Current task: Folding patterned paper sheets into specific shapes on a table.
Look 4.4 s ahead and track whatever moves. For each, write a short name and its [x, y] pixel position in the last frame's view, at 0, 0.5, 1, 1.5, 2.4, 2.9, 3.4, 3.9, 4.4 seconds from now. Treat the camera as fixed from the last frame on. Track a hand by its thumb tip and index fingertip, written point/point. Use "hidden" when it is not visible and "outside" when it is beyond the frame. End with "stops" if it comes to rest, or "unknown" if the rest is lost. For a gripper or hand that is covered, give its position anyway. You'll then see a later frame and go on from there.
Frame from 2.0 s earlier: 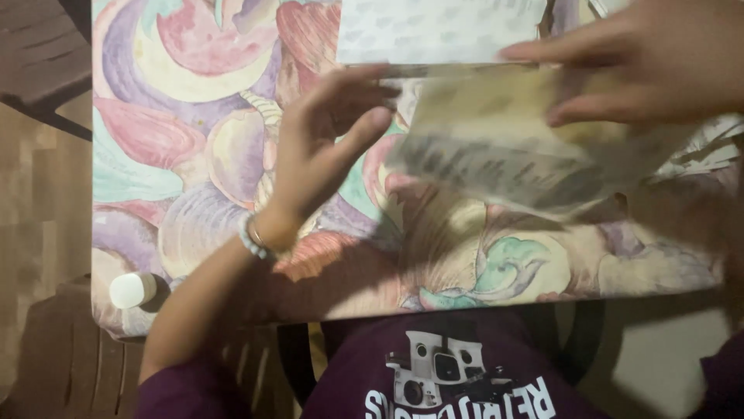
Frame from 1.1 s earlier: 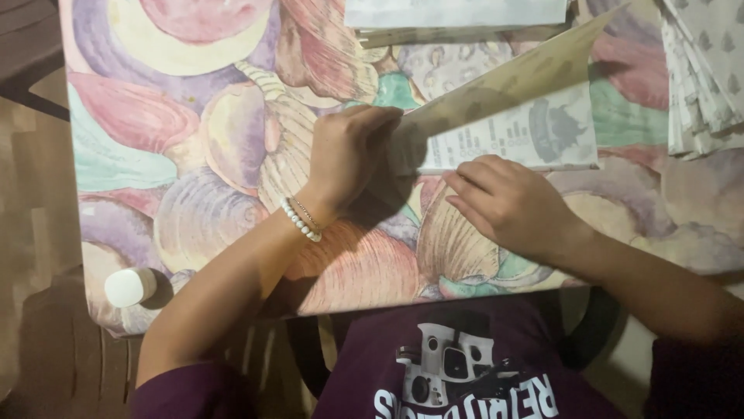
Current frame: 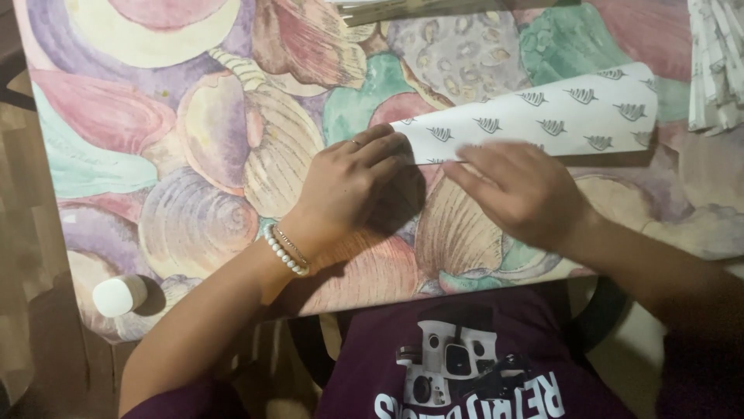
white leaf-patterned paper sheet: [529, 121] [518, 117] [516, 121] [517, 118] [516, 118] [509, 108] [514, 123] stops
left hand: [401, 167]/[406, 159] [415, 197]/[408, 182] [409, 218]/[420, 169] [415, 192]/[418, 166] [422, 180]/[429, 167] [442, 178]/[427, 166] [417, 215]/[440, 164] [440, 193]/[451, 172] [454, 166]/[448, 160]
right hand: [465, 181]/[450, 168] [459, 157]/[448, 154] [506, 161]/[494, 156] [508, 162]/[497, 159] [481, 166]/[479, 160] [463, 143]/[454, 107] [607, 71]/[623, 68] [551, 162]/[535, 155] [570, 158]/[547, 153]

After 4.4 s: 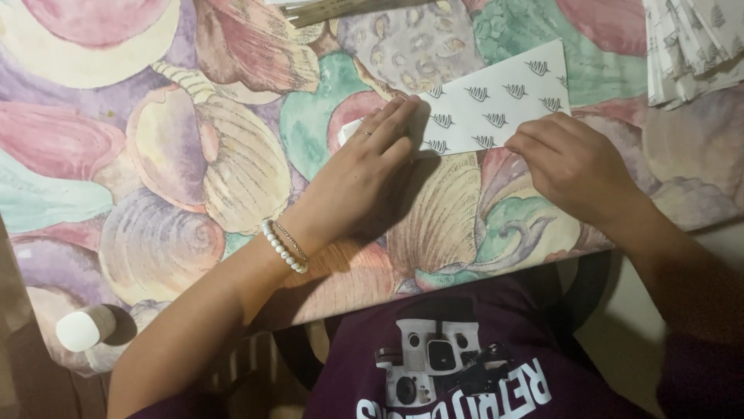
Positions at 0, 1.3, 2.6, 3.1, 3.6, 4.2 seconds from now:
left hand: [412, 166]/[406, 160] [415, 188]/[417, 172] [412, 187]/[407, 172] [401, 175]/[410, 168] [401, 169]/[405, 152] [348, 171]/[359, 127]
right hand: [531, 146]/[509, 143] [505, 126]/[505, 126] [456, 117]/[444, 92] [517, 113]/[523, 109] [462, 163]/[448, 109] [541, 78]/[536, 61]

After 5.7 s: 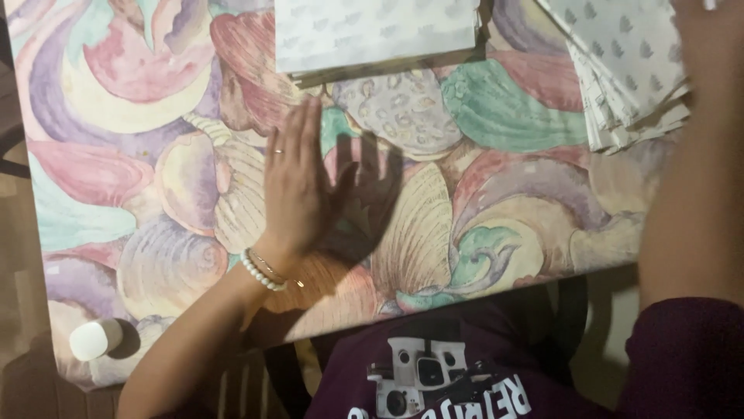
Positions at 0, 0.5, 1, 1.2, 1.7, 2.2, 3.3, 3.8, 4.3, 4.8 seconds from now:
white leaf-patterned paper sheet: [378, 30] [354, 27] [347, 13] [352, 8] [347, 17] [346, 24] [355, 150] [342, 129] [331, 155] [327, 142]
left hand: [353, 158]/[315, 104] [308, 92]/[240, 30] [343, 73]/[343, 65] [341, 71]/[337, 73] [325, 57]/[318, 50] [319, 51]/[328, 72] [330, 152]/[320, 139] [298, 133]/[261, 80] [269, 145]/[275, 133] [274, 144]/[285, 138]
right hand: [609, 24]/[633, 22] [372, 66]/[366, 68] [400, 25]/[380, 32] [371, 65]/[360, 48] [371, 25]/[372, 16] [368, 35]/[366, 32] [392, 231]/[372, 206] [462, 111]/[483, 43] [465, 124]/[488, 61] [459, 116]/[494, 47]

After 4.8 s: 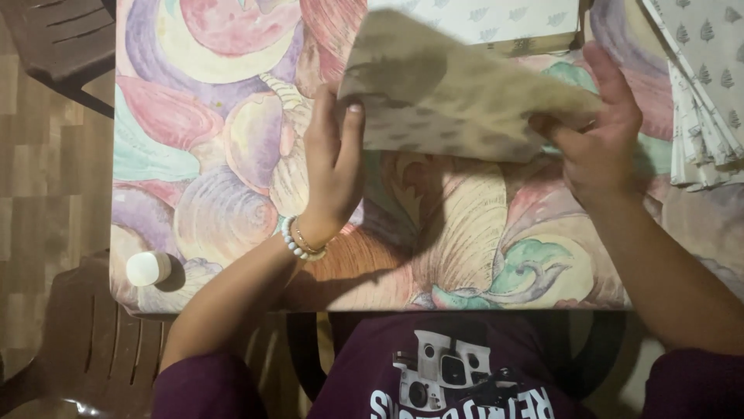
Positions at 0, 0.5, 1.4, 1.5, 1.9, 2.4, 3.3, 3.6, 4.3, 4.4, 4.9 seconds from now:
white leaf-patterned paper sheet: [453, 95] [450, 91] [452, 88] [452, 87] [458, 85] [458, 82] [454, 74] [453, 74] [454, 83] [457, 84] [460, 81]
left hand: [352, 106]/[362, 103] [348, 104]/[359, 98] [349, 97]/[354, 81] [350, 100]/[355, 83] [361, 104]/[358, 86] [359, 101]/[363, 90] [354, 97]/[353, 80] [347, 93]/[354, 83] [357, 94]/[354, 78] [373, 92]/[358, 65] [361, 77]/[370, 76]
right hand: [536, 114]/[593, 46] [518, 120]/[580, 49] [510, 121]/[565, 107] [509, 122]/[577, 108] [508, 125]/[573, 111] [507, 122]/[545, 83] [516, 112]/[551, 93] [516, 110]/[553, 88] [519, 113]/[569, 98] [516, 114]/[558, 97] [516, 116]/[548, 88]

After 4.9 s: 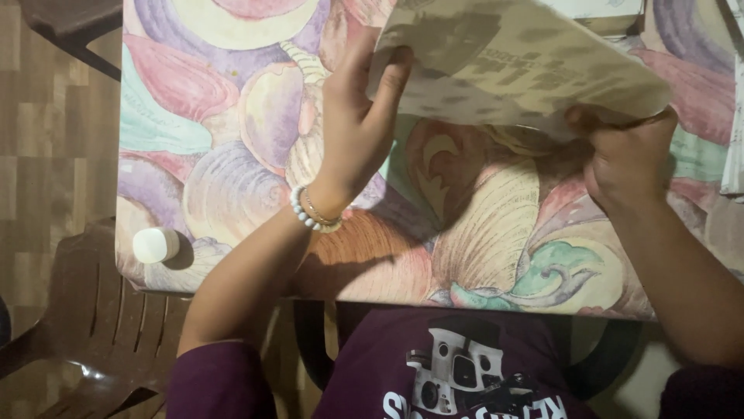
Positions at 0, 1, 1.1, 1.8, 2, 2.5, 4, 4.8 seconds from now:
white leaf-patterned paper sheet: [506, 68] [502, 70] [497, 67] [507, 216] [488, 213] [473, 196] [476, 182] [469, 181]
left hand: [402, 57]/[409, 56] [402, 72]/[410, 53] [401, 71]/[408, 54] [411, 188]/[418, 188] [401, 189]/[402, 192] [391, 170]/[390, 178] [394, 106]/[404, 92] [394, 95]/[402, 100]
right hand: [558, 109]/[598, 81] [581, 32]/[614, 3] [564, 22]/[585, 6] [528, 123]/[526, 123] [494, 130]/[491, 138] [486, 127]/[479, 140] [461, 105]/[460, 109] [460, 105]/[458, 107]

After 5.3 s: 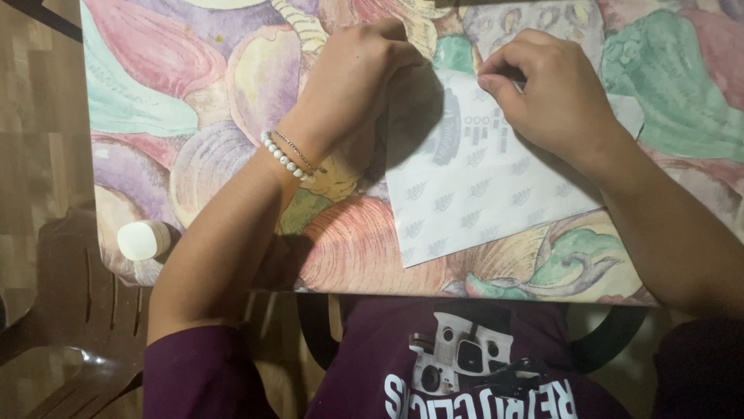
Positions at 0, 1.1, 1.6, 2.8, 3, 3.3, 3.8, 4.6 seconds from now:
white leaf-patterned paper sheet: [491, 163] [507, 138] [501, 134] [501, 134] [502, 134] [500, 135] [501, 147] [504, 161]
left hand: [398, 65]/[416, 70] [433, 76]/[438, 53] [425, 73]/[431, 57] [421, 71]/[423, 77] [421, 69]/[422, 79] [420, 69]/[418, 83] [423, 88]/[423, 88] [446, 65]/[426, 73]
right hand: [482, 77]/[481, 78] [515, 60]/[516, 58] [507, 56]/[512, 52] [500, 48]/[506, 39] [500, 48]/[505, 39] [501, 49]/[506, 42] [495, 67]/[494, 66] [480, 75]/[480, 70]

